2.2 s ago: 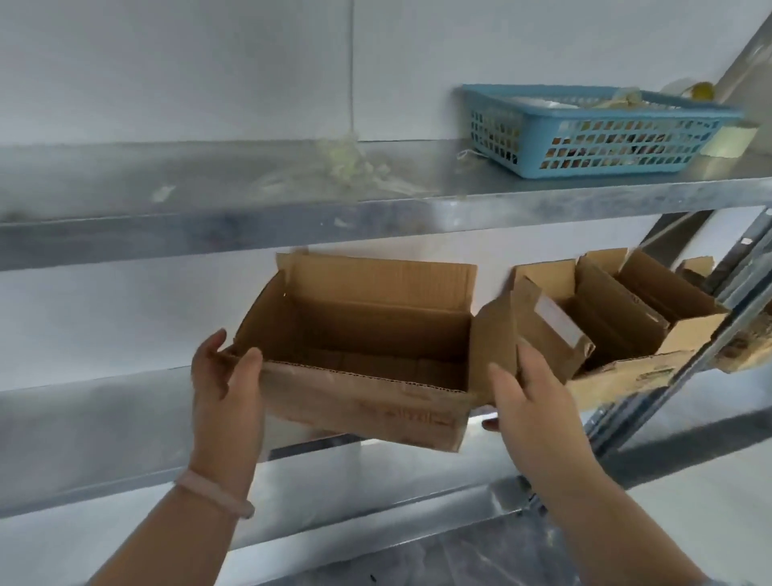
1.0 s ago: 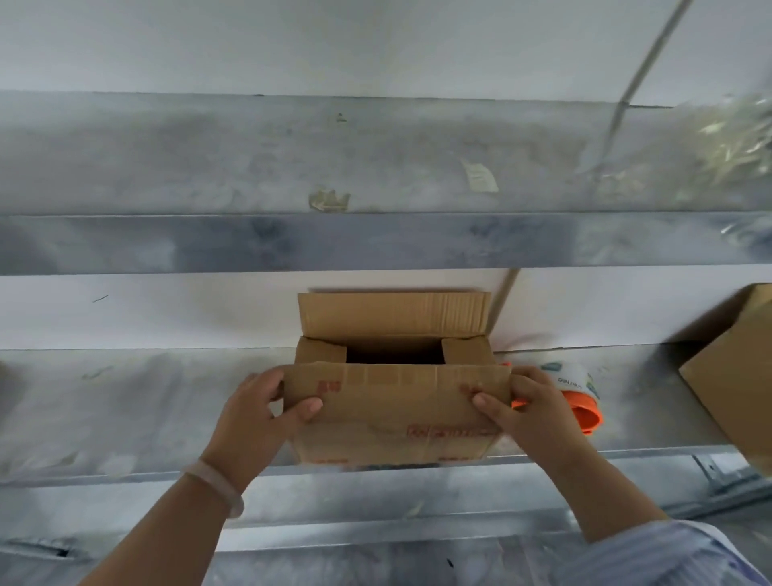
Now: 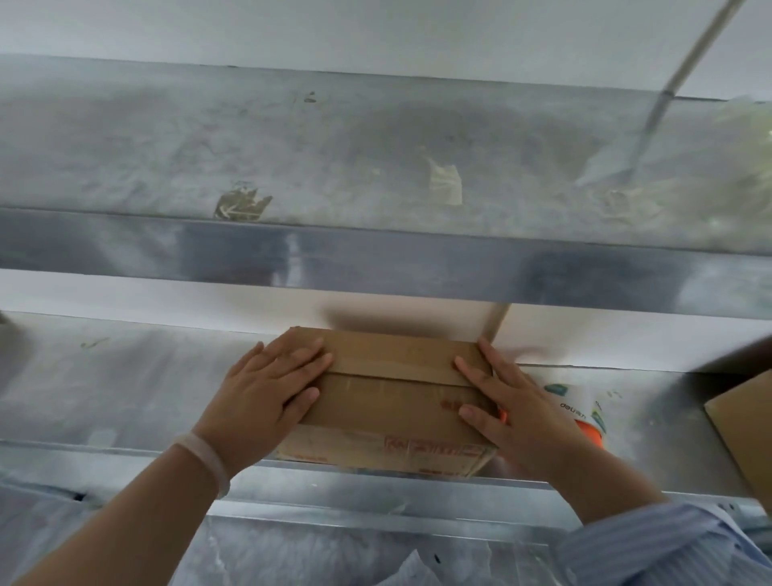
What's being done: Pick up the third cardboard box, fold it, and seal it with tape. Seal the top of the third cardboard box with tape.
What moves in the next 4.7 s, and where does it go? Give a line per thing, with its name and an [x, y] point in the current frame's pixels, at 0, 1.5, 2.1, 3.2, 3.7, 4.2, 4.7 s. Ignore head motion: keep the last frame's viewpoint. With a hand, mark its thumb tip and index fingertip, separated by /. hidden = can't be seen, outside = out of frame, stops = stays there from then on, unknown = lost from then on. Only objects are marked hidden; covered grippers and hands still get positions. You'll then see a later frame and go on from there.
small brown cardboard box with red print: [386, 399] [395, 401] [480, 440] [497, 454] stops
orange tape dispenser with tape roll: [577, 420] [581, 420] [545, 379] [527, 375] [570, 394] [612, 435] [609, 435]
left hand: [318, 385]/[331, 353] [359, 399]/[361, 368] [462, 431]/[444, 399] [499, 408]/[457, 367] [508, 415]/[490, 373] [495, 375]/[509, 356] [477, 370]/[491, 366]
right hand: [459, 415]/[451, 362] [590, 458]/[613, 418] [550, 448]/[567, 394] [598, 337]/[589, 313] [597, 393]/[530, 343] [654, 457]/[560, 358] [667, 469]/[582, 358]

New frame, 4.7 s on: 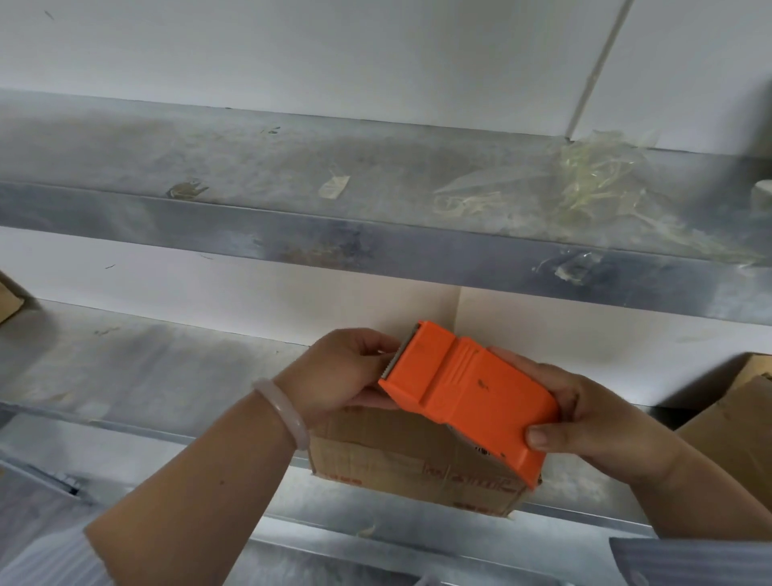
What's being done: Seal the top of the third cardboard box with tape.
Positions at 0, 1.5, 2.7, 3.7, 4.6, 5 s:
small brown cardboard box with red print: [416, 449] [416, 449] [416, 449] [416, 449] [419, 433] [421, 433]
orange tape dispenser with tape roll: [470, 399] [409, 377] [405, 368] [401, 378] stops
left hand: [402, 359]/[415, 357] [346, 325]/[358, 346] [320, 313]/[331, 301] [293, 373]/[283, 342] [337, 349]/[341, 353] [339, 350]/[342, 352]
right hand: [525, 437]/[483, 349] [443, 406]/[413, 342] [441, 389]/[408, 330] [430, 386]/[394, 339] [427, 387]/[391, 330] [427, 382]/[393, 344]

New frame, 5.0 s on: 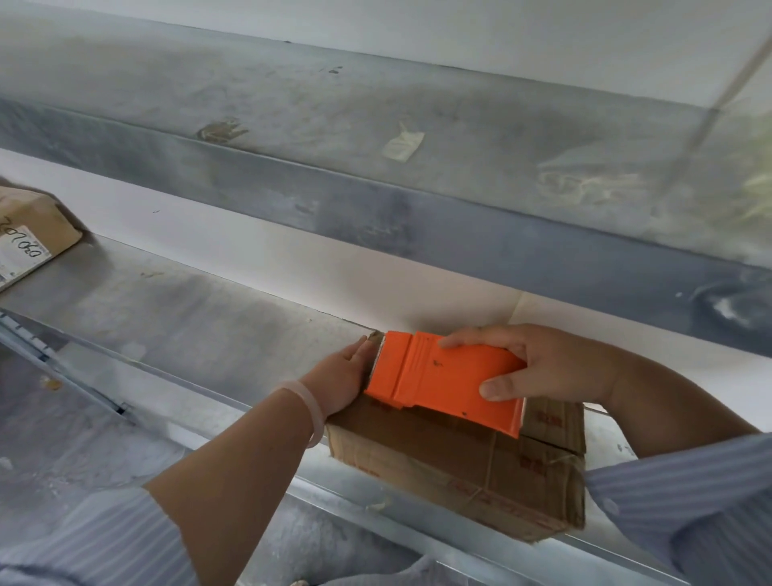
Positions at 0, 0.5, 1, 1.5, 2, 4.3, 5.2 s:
small brown cardboard box with red print: [456, 445] [454, 442] hidden hidden hidden hidden [482, 434]
orange tape dispenser with tape roll: [446, 381] [517, 405] hidden hidden hidden hidden [654, 484]
left hand: [375, 334]/[377, 333] [372, 337]/[380, 349] unknown
right hand: [473, 393]/[438, 342] [567, 433]/[507, 365] unknown

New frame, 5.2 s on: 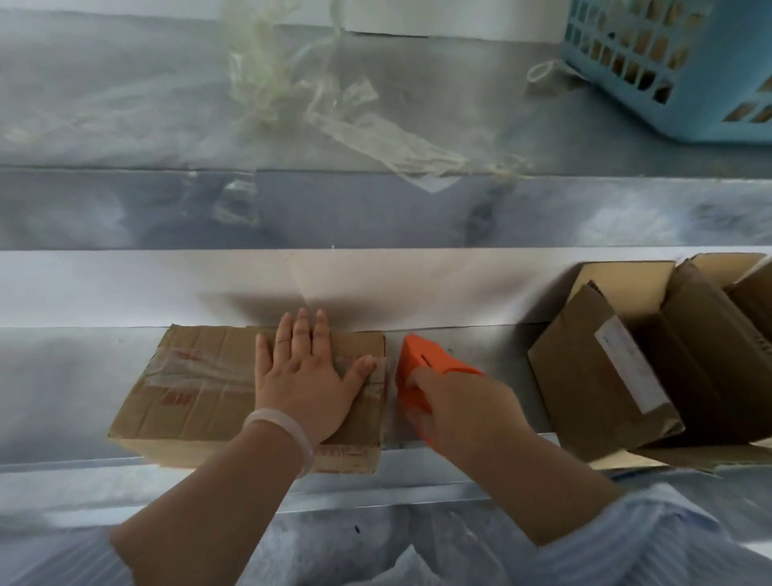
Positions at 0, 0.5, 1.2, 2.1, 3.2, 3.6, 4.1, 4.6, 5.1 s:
small brown cardboard box with red print: [253, 395] [246, 400] [222, 403] [246, 403] [232, 405] [231, 405] [224, 408] stops
orange tape dispenser with tape roll: [432, 375] [456, 358] [436, 379] [431, 391] stops
left hand: [367, 349]/[316, 303] [356, 363]/[309, 302] [336, 361]/[288, 304] [196, 369]/[167, 321] [207, 423]/[228, 386] [197, 421]/[205, 381] [176, 428]/[201, 384] [163, 414]/[134, 340] [165, 411]/[183, 372]
right hand: [411, 391]/[408, 371] [477, 397]/[443, 378] [453, 458]/[428, 428] [345, 354]/[348, 354] [225, 435]/[261, 379] [247, 430]/[284, 372] [246, 434]/[269, 373] [291, 393]/[339, 335] [258, 403]/[293, 354]

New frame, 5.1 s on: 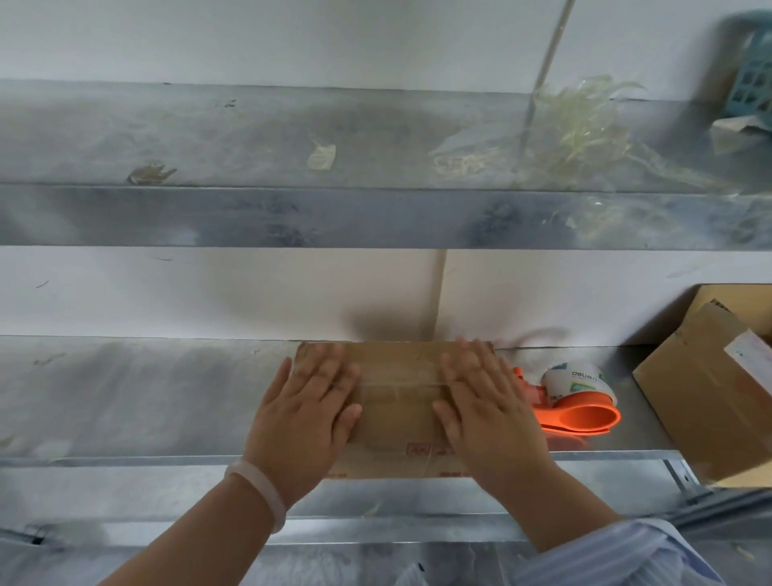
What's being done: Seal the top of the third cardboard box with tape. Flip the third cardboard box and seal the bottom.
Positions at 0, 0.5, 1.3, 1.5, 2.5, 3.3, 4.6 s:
small brown cardboard box with red print: [396, 407] [394, 408] [381, 422] [368, 430] [392, 402] [395, 417] [395, 417]
orange tape dispenser with tape roll: [567, 401] [567, 401] [567, 401] [567, 401] [552, 402] [587, 384] [622, 388]
left hand: [357, 402]/[350, 373] [355, 408]/[336, 351] [354, 419]/[342, 358] [352, 445]/[329, 367] [378, 464]/[369, 385] [647, 387]/[609, 398] [638, 407]/[607, 400]
right hand: [434, 399]/[445, 361] [428, 410]/[461, 353] [426, 424]/[442, 377] [396, 442]/[435, 375] [582, 427]/[582, 368] [590, 439]/[632, 401] [658, 395]/[585, 371]

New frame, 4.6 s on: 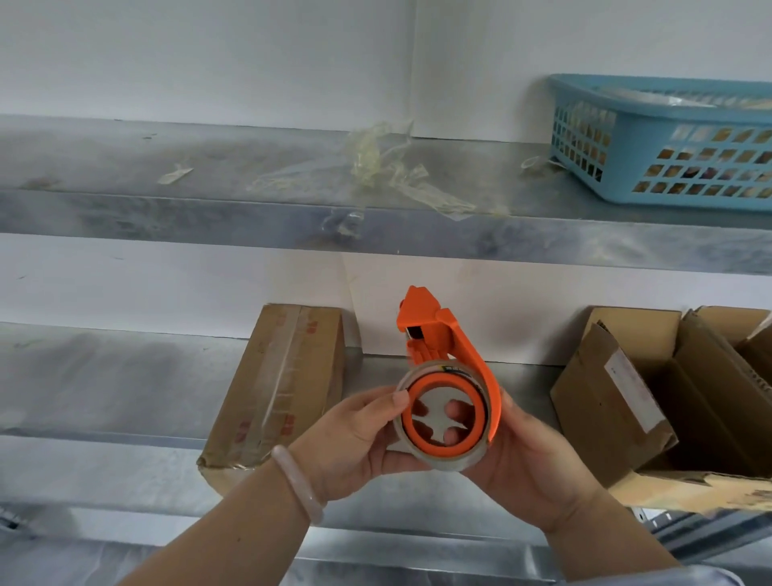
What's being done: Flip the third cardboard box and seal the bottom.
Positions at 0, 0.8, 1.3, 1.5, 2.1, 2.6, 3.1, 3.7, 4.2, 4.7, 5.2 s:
orange tape dispenser with tape roll: [446, 381] [347, 437] [327, 459] [327, 468] [367, 484] [390, 485] [367, 500] [358, 481] [371, 486] [411, 485] [359, 485]
left hand: [422, 388]/[441, 393] [323, 372]/[320, 389] [300, 388]/[320, 382] [300, 380]/[313, 368] [262, 400]/[273, 372] [208, 413]/[213, 403] [192, 436]/[194, 396] [203, 444]/[184, 424] [305, 430]/[322, 395] [304, 426]/[325, 389] [308, 426]/[329, 389]
right hand: [474, 389]/[443, 371] [410, 471]/[375, 380] [393, 489]/[354, 399] [394, 498]/[361, 406] [416, 502]/[373, 430] [434, 513]/[395, 437] [415, 526]/[379, 447] [396, 505]/[364, 437] [408, 510]/[376, 443] [444, 507]/[406, 442] [356, 503]/[338, 436]

